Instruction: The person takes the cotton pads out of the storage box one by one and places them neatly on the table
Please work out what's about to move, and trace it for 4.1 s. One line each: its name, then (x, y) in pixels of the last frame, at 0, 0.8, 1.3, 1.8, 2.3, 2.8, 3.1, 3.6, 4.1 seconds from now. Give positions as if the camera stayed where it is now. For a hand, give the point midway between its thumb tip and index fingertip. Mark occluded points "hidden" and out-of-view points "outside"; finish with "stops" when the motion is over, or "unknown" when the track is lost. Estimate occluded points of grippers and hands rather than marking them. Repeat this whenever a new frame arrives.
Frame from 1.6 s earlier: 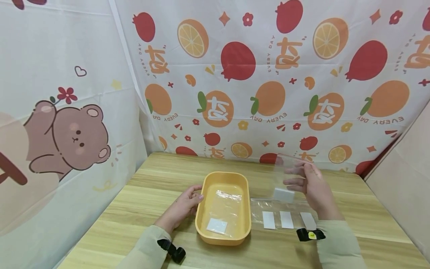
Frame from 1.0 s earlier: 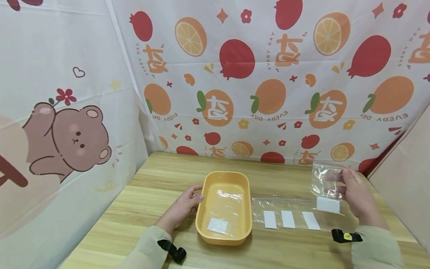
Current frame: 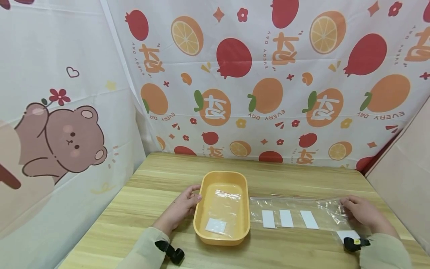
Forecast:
right hand: (332, 203) (332, 202) (334, 200) (320, 190) (285, 183) (242, 190) (223, 198) (216, 208) (212, 201)

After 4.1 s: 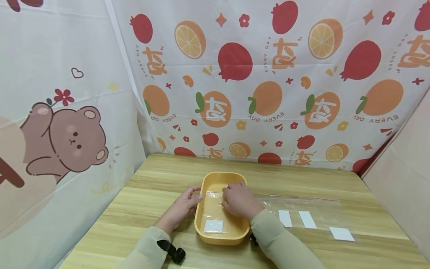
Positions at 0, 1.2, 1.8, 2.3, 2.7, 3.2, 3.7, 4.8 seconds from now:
clear zip bag with white cotton pad: (216, 213) (220, 207) (227, 190) (248, 177) (294, 183) (339, 190) (361, 213) (361, 223)
right hand: (213, 202) (212, 194) (221, 177) (247, 168) (292, 176) (339, 183) (359, 202) (361, 223)

